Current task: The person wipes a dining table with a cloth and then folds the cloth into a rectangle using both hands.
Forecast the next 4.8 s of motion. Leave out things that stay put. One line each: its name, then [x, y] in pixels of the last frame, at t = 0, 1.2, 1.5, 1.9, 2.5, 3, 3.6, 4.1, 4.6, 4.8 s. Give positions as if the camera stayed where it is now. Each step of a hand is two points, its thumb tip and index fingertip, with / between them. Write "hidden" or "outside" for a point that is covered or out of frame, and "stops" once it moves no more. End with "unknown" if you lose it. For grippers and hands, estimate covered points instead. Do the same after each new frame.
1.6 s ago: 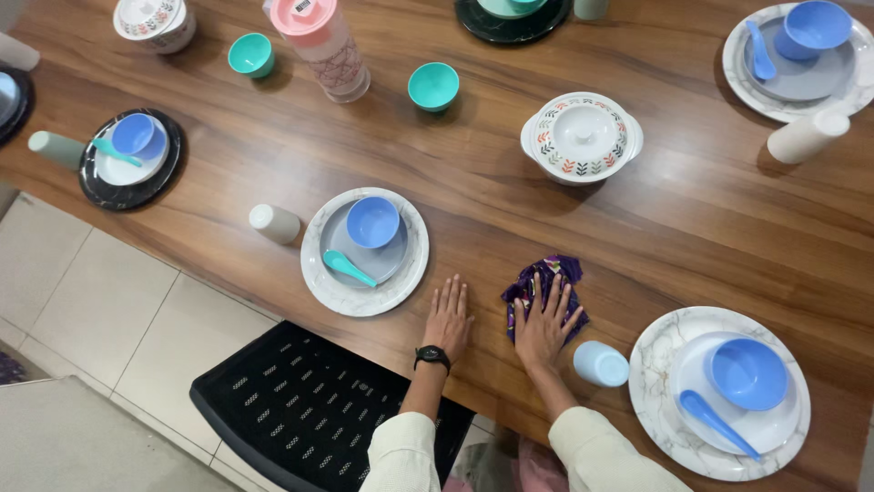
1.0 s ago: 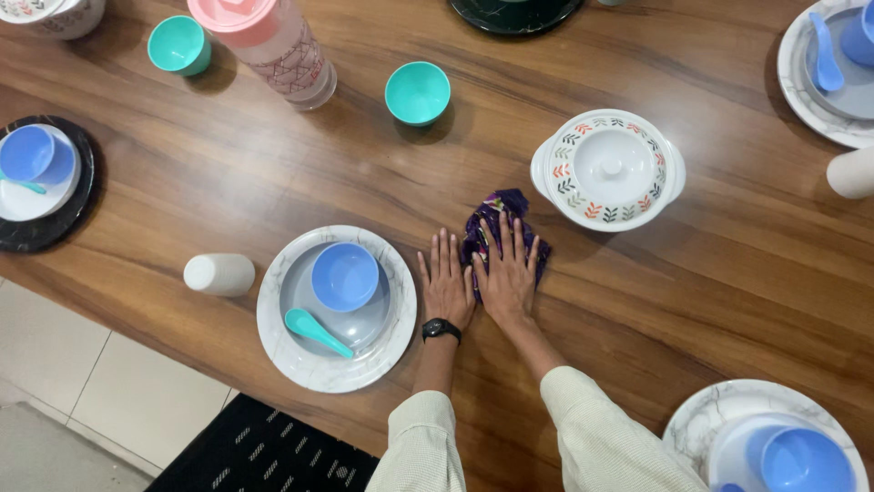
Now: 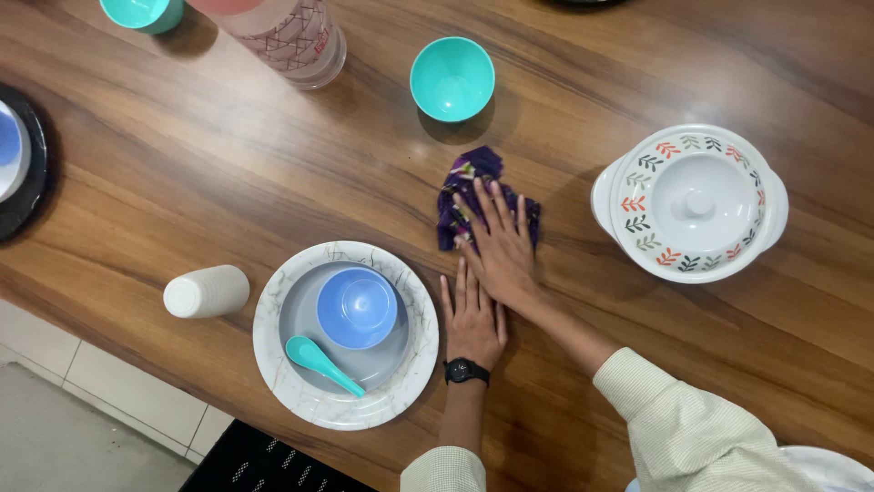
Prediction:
purple patterned cloth: [483, 200] [429, 202] [524, 218] [601, 327] [629, 374] [536, 309] outside outside outside outside
left hand: [498, 300]/[481, 263] [501, 300]/[483, 268] [501, 305]/[485, 267] [494, 306]/[482, 267] [495, 303]/[480, 262] [474, 335]/[472, 301] outside outside outside outside
right hand: [461, 229]/[469, 183] [417, 238]/[399, 200] [506, 245]/[501, 203] [596, 371]/[575, 328] [621, 389]/[624, 335] [498, 330]/[515, 284] outside outside outside outside

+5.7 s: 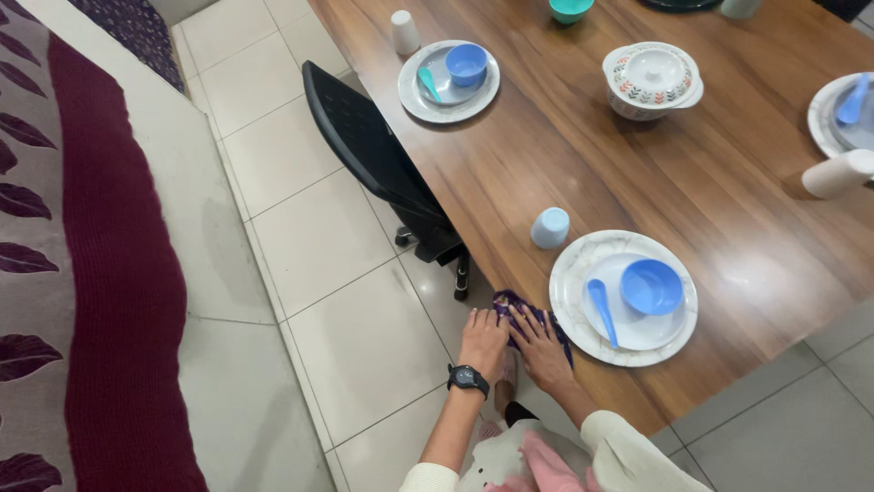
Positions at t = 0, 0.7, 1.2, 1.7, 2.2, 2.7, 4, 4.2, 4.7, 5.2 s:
purple patterned cloth: [530, 325] [548, 353] [612, 438] [819, 334] [734, 383] [760, 363] [679, 224] [663, 214] [561, 134] [527, 92]
left hand: [497, 341]/[500, 318] [522, 392]/[521, 370] [639, 404]/[628, 393] [705, 387]/[696, 373] [699, 395]/[690, 378] [741, 378]/[732, 364] [629, 219]/[618, 203] [572, 179]/[548, 169] [559, 173]/[534, 164] [559, 168]/[534, 161]
right hand: [524, 349]/[510, 317] [544, 375]/[522, 351] [643, 461]/[616, 451] [850, 367]/[834, 353] [736, 409]/[726, 395] [772, 386]/[752, 373] [666, 243]/[659, 218] [650, 234]/[641, 213] [546, 150]/[546, 130] [511, 103]/[518, 80]

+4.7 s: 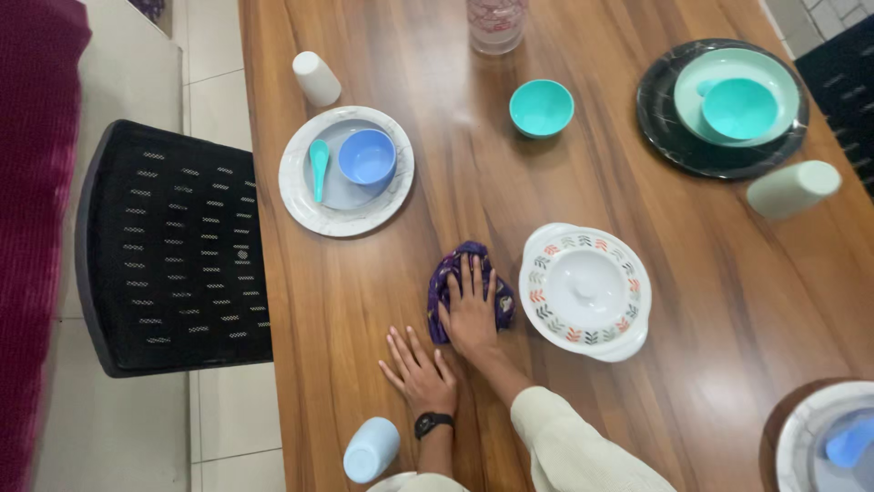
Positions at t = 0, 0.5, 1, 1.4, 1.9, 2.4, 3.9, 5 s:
purple patterned cloth: [468, 290] [458, 199] [354, 315] [478, 211] [382, 293] [480, 333] [670, 408] [639, 190]
left hand: [437, 350]/[406, 327] [443, 340]/[412, 318] [455, 348]/[417, 323] [445, 339]/[412, 318] [446, 344]/[415, 327] [434, 341]/[402, 320] [446, 330]/[402, 320] [594, 351]/[548, 329]
right hand: [437, 307]/[451, 274] [431, 207]/[451, 178] [339, 341]/[326, 306] [452, 219]/[471, 187] [373, 316]/[359, 283] [464, 354]/[463, 321] [632, 422]/[657, 390] [620, 219]/[623, 178]

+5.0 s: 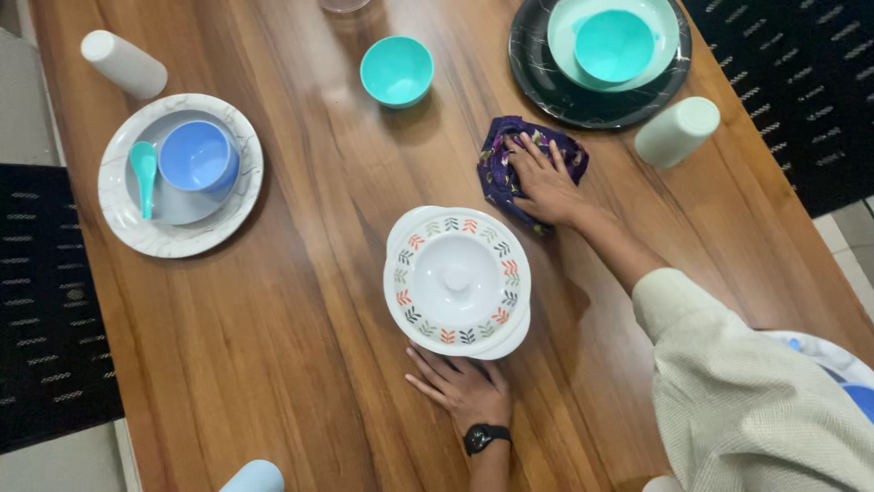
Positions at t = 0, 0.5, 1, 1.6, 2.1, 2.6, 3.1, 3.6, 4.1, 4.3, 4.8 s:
purple patterned cloth: [529, 168] [340, 222] [487, 158] [706, 217] [575, 330] [766, 249] [529, 375] outside outside outside outside
left hand: [482, 353]/[431, 337] [494, 341]/[454, 325] [483, 354]/[436, 336] [469, 353]/[425, 342] [469, 350]/[426, 340] [467, 344]/[421, 331] [466, 341]/[419, 318] outside/[485, 489] outside outside outside/[758, 447]
right hand: [514, 201]/[511, 157] [364, 247]/[318, 240] [497, 190]/[466, 154] [695, 256]/[688, 205] [577, 370]/[564, 325] [715, 264]/[749, 226] [495, 403]/[513, 365] outside outside outside outside

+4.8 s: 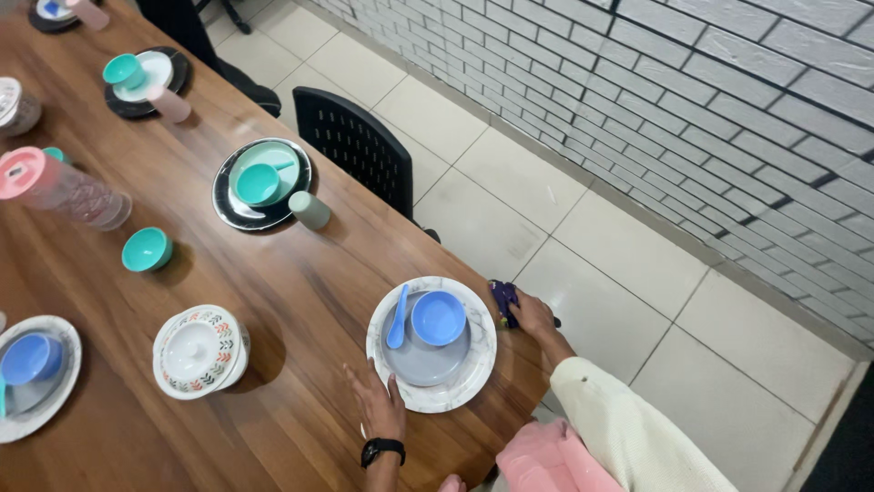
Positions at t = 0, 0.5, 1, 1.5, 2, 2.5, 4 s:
purple patterned cloth: [511, 303] [447, 247] [304, 353] [357, 269] [300, 439] [329, 441] [471, 396]
left hand: [392, 375]/[367, 356] [342, 358]/[320, 347] [276, 380]/[256, 370] [279, 421]/[253, 419] outside/[238, 488] outside [373, 449]/[353, 414]
right hand: [511, 305]/[513, 291] [437, 254]/[445, 238] [298, 374]/[283, 362] [351, 297]/[338, 267] [296, 465]/[278, 456] [329, 471]/[309, 442] [484, 405]/[479, 383]

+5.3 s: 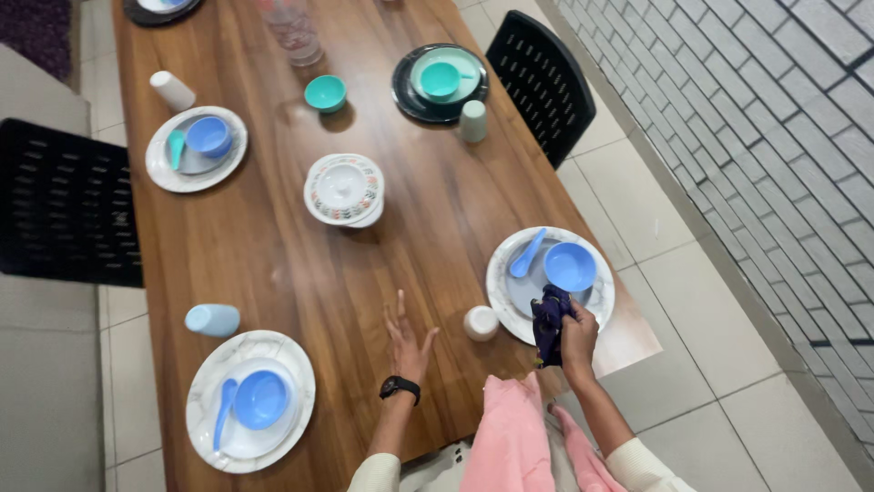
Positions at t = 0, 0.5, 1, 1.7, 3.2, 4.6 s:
purple patterned cloth: [552, 323] [388, 373] [343, 397] [314, 387] [319, 357] [292, 426]
white marbled plate stacked with small white plate, blue bowl and blue spoon: [250, 400] [250, 400] [263, 399] [238, 404] [192, 435] [192, 435]
left hand: [437, 328]/[396, 294] [229, 415]/[191, 411] [206, 428]/[192, 427] [206, 429]/[175, 429] [295, 334]/[291, 303] [272, 380]/[274, 354]
right hand: [564, 320]/[551, 309] [383, 366]/[374, 346] [339, 393]/[332, 370] [315, 389]/[302, 372] [319, 350]/[320, 333] [308, 370]/[309, 359]

